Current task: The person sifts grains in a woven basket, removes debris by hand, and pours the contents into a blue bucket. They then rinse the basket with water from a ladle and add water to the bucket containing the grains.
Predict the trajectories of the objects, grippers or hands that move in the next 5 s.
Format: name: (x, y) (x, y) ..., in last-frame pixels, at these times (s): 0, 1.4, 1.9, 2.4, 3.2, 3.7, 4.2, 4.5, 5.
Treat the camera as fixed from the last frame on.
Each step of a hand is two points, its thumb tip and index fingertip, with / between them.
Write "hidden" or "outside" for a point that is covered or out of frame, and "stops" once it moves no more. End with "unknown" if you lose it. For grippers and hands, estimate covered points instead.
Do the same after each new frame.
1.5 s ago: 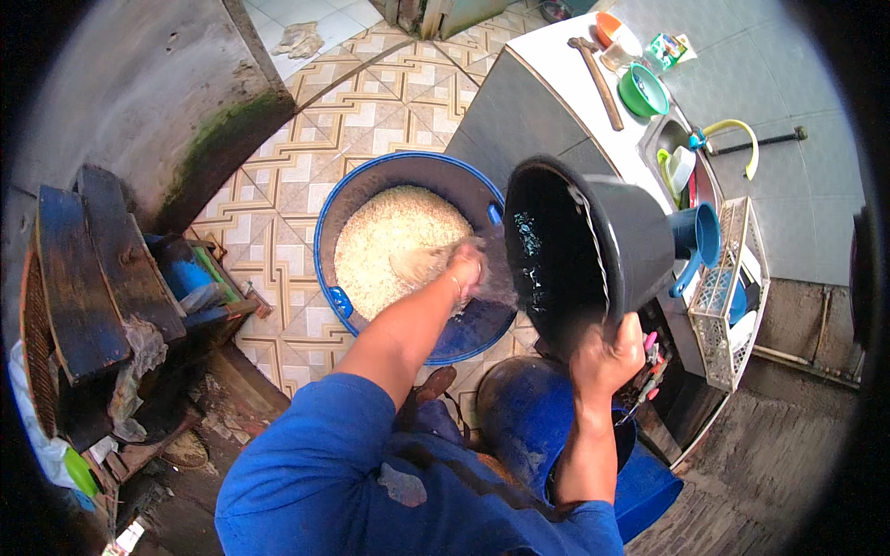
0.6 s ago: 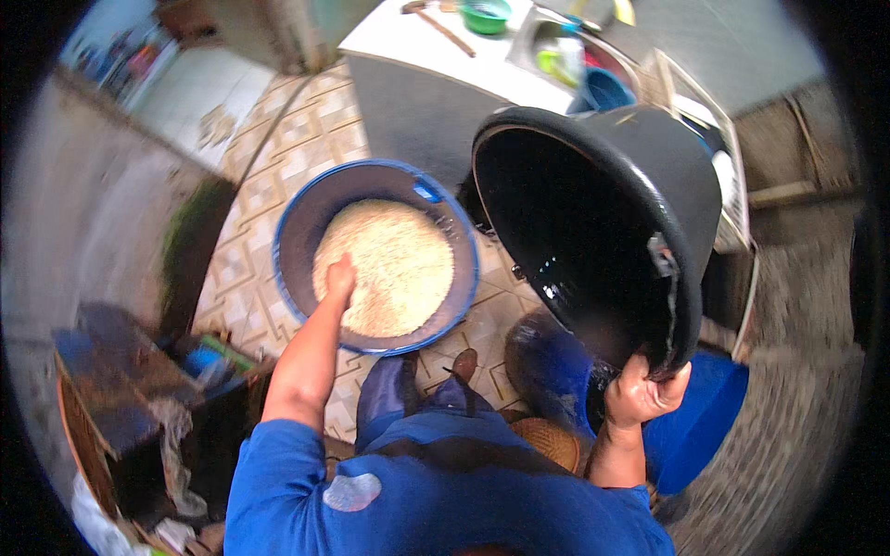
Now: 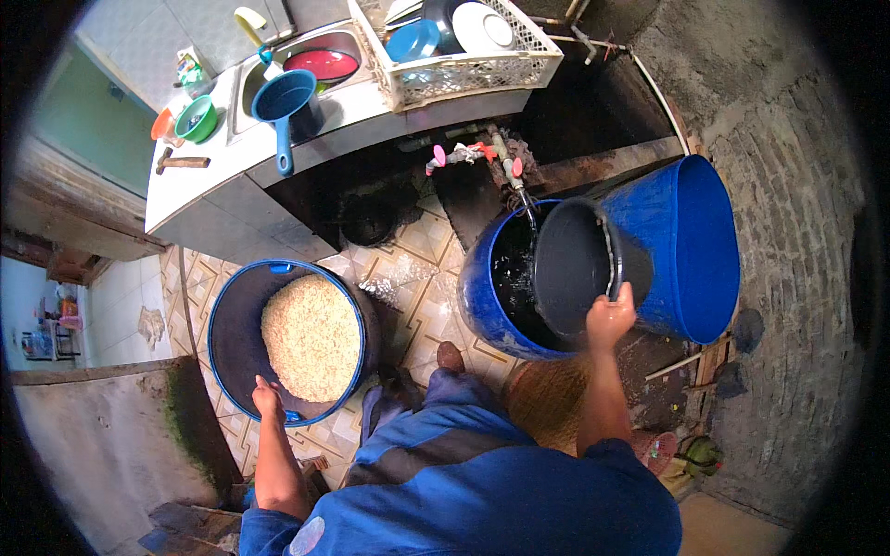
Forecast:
black plastic bucket: (587, 268) (569, 286) (535, 288) (333, 335) (240, 287) (156, 304) (371, 225) (613, 145) (598, 146)
left hand: (263, 377)/(276, 388) (287, 372)/(288, 371) (321, 357)/(323, 353) (317, 349)/(323, 347) (335, 299)/(340, 292) (237, 306)/(240, 302) (233, 392)/(250, 398) (226, 409)/(234, 412) (233, 476)/(241, 481)
right hand: (607, 299)/(616, 299) (609, 318)/(618, 297) (597, 326)/(602, 286) (376, 334)/(360, 304) (266, 309)/(262, 311) (220, 355)/(210, 361) (484, 302)/(491, 271) (647, 208)/(667, 191) (613, 178)/(622, 183)

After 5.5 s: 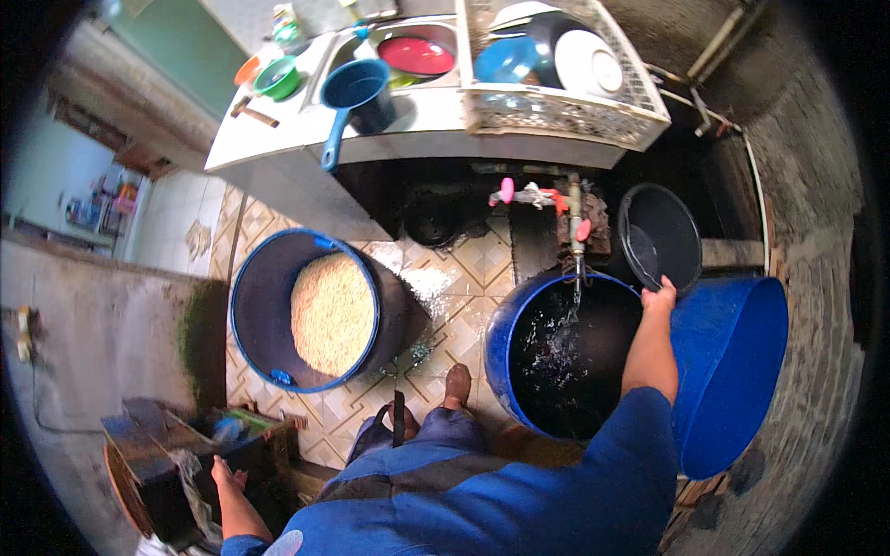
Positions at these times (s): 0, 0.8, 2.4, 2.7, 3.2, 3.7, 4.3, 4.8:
black plastic bucket: (659, 239) (663, 271) stops
left hand: (214, 452)/(222, 457) (301, 514)/(305, 510) outside outside outside outside outside outside
right hand: (663, 272)/(662, 271) (547, 343)/(558, 337) (378, 378)/(385, 364) (379, 420)/(396, 411) (374, 462)/(390, 455) (378, 465)/(386, 464) (373, 458)/(380, 455) (365, 457)/(375, 455)

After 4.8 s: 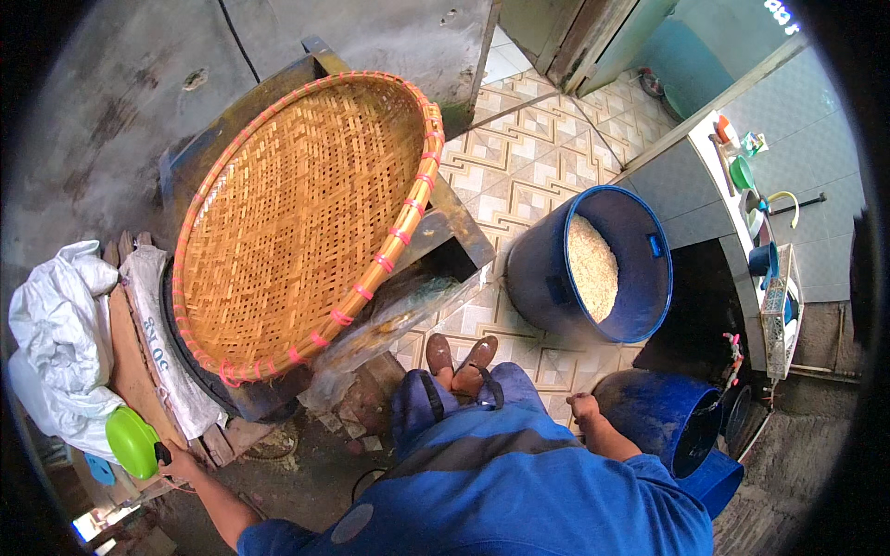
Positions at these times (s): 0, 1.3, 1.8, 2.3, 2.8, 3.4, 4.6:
small black device: (163, 453) (343, 471) (575, 426) (588, 441) hidden hidden hidden
left hand: (164, 437)/(161, 456) (349, 480)/(343, 477) (579, 422)/(576, 423) (575, 402)/(580, 393) (466, 389)/(457, 380) (446, 396)/(440, 393) (472, 347)/(468, 348)
right hand: (566, 401)/(569, 404) (569, 407)/(571, 410) (576, 410)/(565, 424) (591, 444)/(587, 438) (566, 462)/(561, 461) (563, 480)/(556, 474) (588, 458)/(577, 453)

